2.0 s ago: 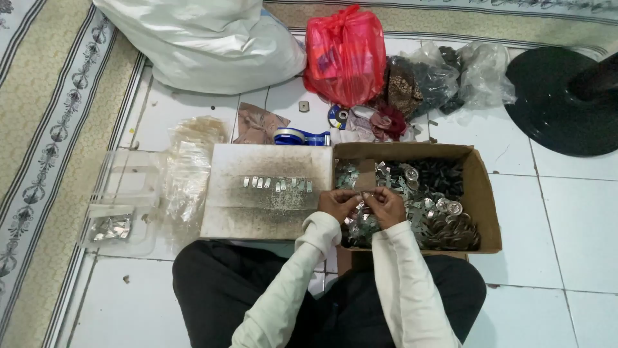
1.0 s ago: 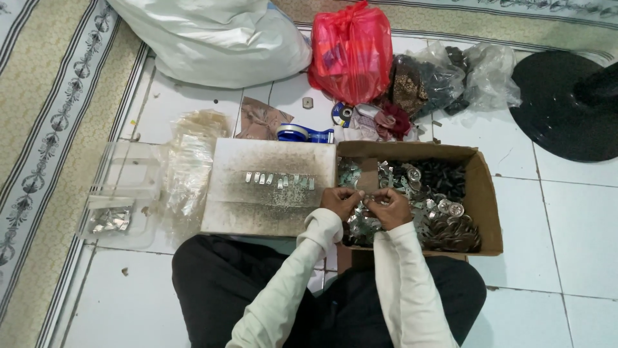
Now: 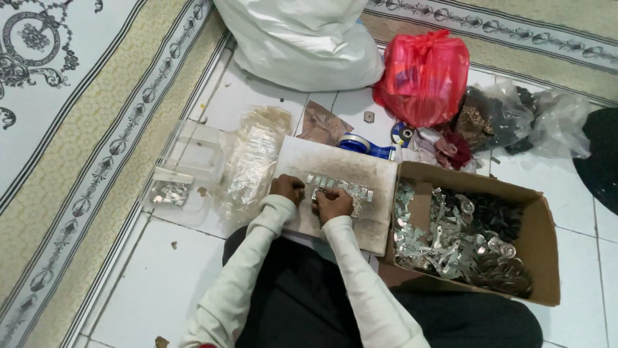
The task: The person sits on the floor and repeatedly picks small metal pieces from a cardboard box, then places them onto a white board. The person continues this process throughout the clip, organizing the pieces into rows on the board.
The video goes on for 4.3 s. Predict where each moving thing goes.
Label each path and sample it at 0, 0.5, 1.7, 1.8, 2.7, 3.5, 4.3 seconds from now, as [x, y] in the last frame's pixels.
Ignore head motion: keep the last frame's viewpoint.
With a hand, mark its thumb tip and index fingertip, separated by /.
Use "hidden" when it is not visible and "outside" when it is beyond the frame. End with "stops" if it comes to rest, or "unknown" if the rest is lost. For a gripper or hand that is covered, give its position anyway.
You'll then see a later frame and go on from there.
left hand: [303, 191]/[304, 186] [300, 188]/[298, 183] [307, 197]/[308, 194] [312, 200]/[313, 197] [326, 212]/[327, 211] [332, 203]/[334, 208] [338, 214]/[340, 183]
right hand: [315, 195]/[322, 193] [324, 194]/[330, 190] [334, 200]/[337, 198] [337, 199]/[338, 198] [348, 208]/[347, 201] [345, 208]/[347, 201] [358, 205]/[357, 200]

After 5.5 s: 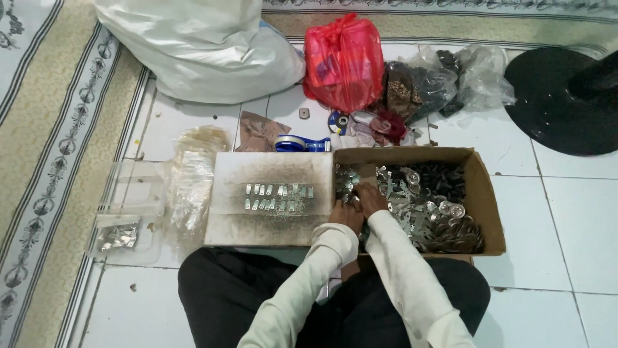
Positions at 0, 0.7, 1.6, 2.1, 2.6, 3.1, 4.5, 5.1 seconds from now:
small silver metal clip: hidden hidden hidden hidden hidden hidden [353, 199] [309, 208]
left hand: [356, 221]/[350, 224] [356, 195]/[351, 184] [343, 190]/[342, 181] [342, 191]/[344, 184] [348, 189]/[349, 183] [347, 193]/[346, 186] [332, 194]/[331, 192] [294, 210]/[293, 202]
right hand: [358, 204]/[353, 192] [361, 195]/[368, 187] [355, 213]/[347, 196] [357, 200]/[356, 198] [354, 195]/[354, 186] [355, 208]/[353, 201] [351, 196]/[355, 198] [311, 206]/[312, 203]

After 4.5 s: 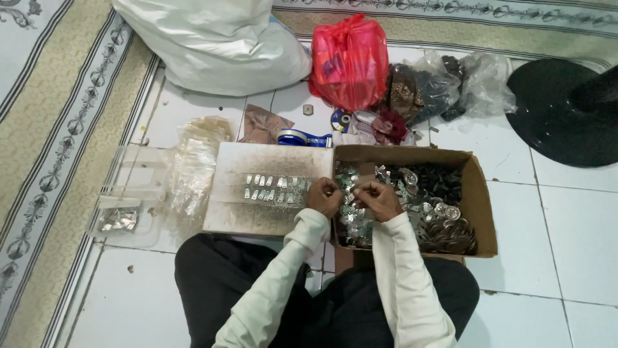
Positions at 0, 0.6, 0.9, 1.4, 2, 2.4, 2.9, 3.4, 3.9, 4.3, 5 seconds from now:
small silver metal clip: [355, 191] [312, 198] [303, 196] [309, 194] [306, 196] stops
left hand: [334, 187]/[334, 185] [297, 201]/[296, 193] [301, 197]/[301, 191] [298, 207]/[299, 202] [313, 203]/[316, 202] [361, 204]/[356, 207] [351, 205]/[349, 208] [363, 189]/[364, 184] [361, 186]/[361, 178] stops
right hand: [353, 189]/[357, 192] [313, 197]/[314, 194] [304, 197]/[305, 193] [313, 196]/[313, 194] [350, 177]/[352, 173] [360, 196]/[362, 196] [367, 201]/[361, 199] [364, 194]/[367, 190] [362, 186]/[364, 185] [366, 180]/[371, 180] [361, 186]/[366, 183]

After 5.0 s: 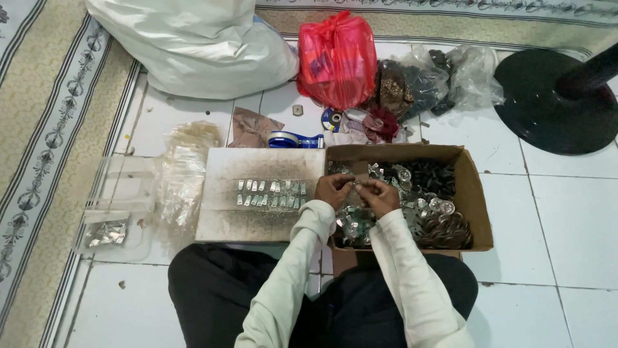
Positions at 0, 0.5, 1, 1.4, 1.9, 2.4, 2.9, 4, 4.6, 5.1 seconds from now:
left hand: [352, 185]/[355, 178] [322, 171]/[321, 164] [246, 169]/[246, 164] [245, 170]/[245, 165] [244, 169]/[244, 164] [330, 178]/[333, 173] [345, 191]/[342, 197] [351, 182]/[354, 176] [354, 178]/[354, 166] [349, 173]/[351, 163]
right hand: [355, 188]/[361, 185] [335, 176]/[338, 174] [252, 166]/[256, 165] [248, 167]/[251, 162] [251, 170]/[261, 169] [347, 197]/[344, 187] [350, 200]/[352, 187] [360, 182]/[363, 178] [359, 177]/[362, 175] [358, 176]/[359, 175]

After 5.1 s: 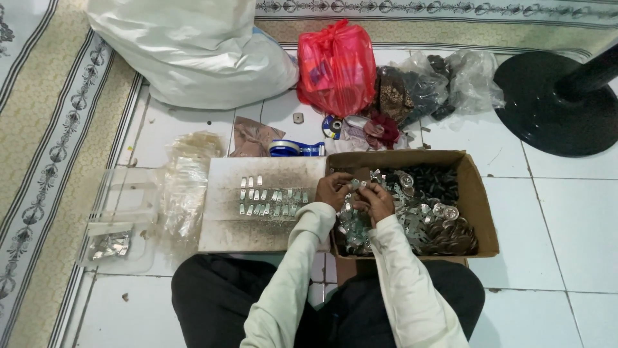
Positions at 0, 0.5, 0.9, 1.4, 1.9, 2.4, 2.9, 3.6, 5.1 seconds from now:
left hand: [350, 184]/[353, 174] [352, 183]/[353, 175] [269, 176]/[273, 169] [268, 176]/[270, 171] [266, 177]/[267, 170] [271, 174]/[272, 169] [350, 201]/[349, 204] [349, 201]/[348, 201] [351, 185]/[350, 181]
right hand: [360, 187]/[361, 185] [359, 183]/[361, 183] [298, 181]/[300, 174] [267, 179]/[272, 175] [278, 176]/[279, 173] [298, 175]/[303, 172] [359, 215]/[362, 204] [356, 210]/[355, 207] [363, 188]/[367, 179]

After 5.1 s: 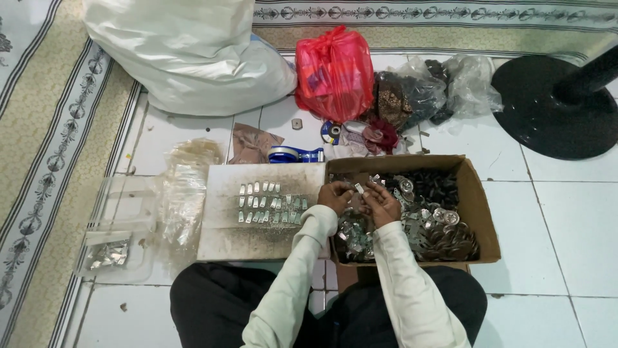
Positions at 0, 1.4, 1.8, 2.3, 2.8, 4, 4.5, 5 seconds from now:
small silver metal clip: [359, 188] [350, 184] [322, 188] [288, 184] stops
left hand: [351, 191]/[351, 187] [351, 190]/[349, 182] [320, 187]/[319, 184] [284, 188]/[281, 182] [285, 189]/[281, 187] [348, 206]/[345, 207] [349, 205]/[344, 207] [352, 206]/[357, 203]
right hand: [363, 194]/[367, 184] [353, 192]/[359, 188] [325, 187]/[326, 191] [289, 183]/[292, 183] [299, 179]/[296, 178] [363, 209]/[361, 203] [361, 214]/[359, 210] [348, 212]/[348, 196]

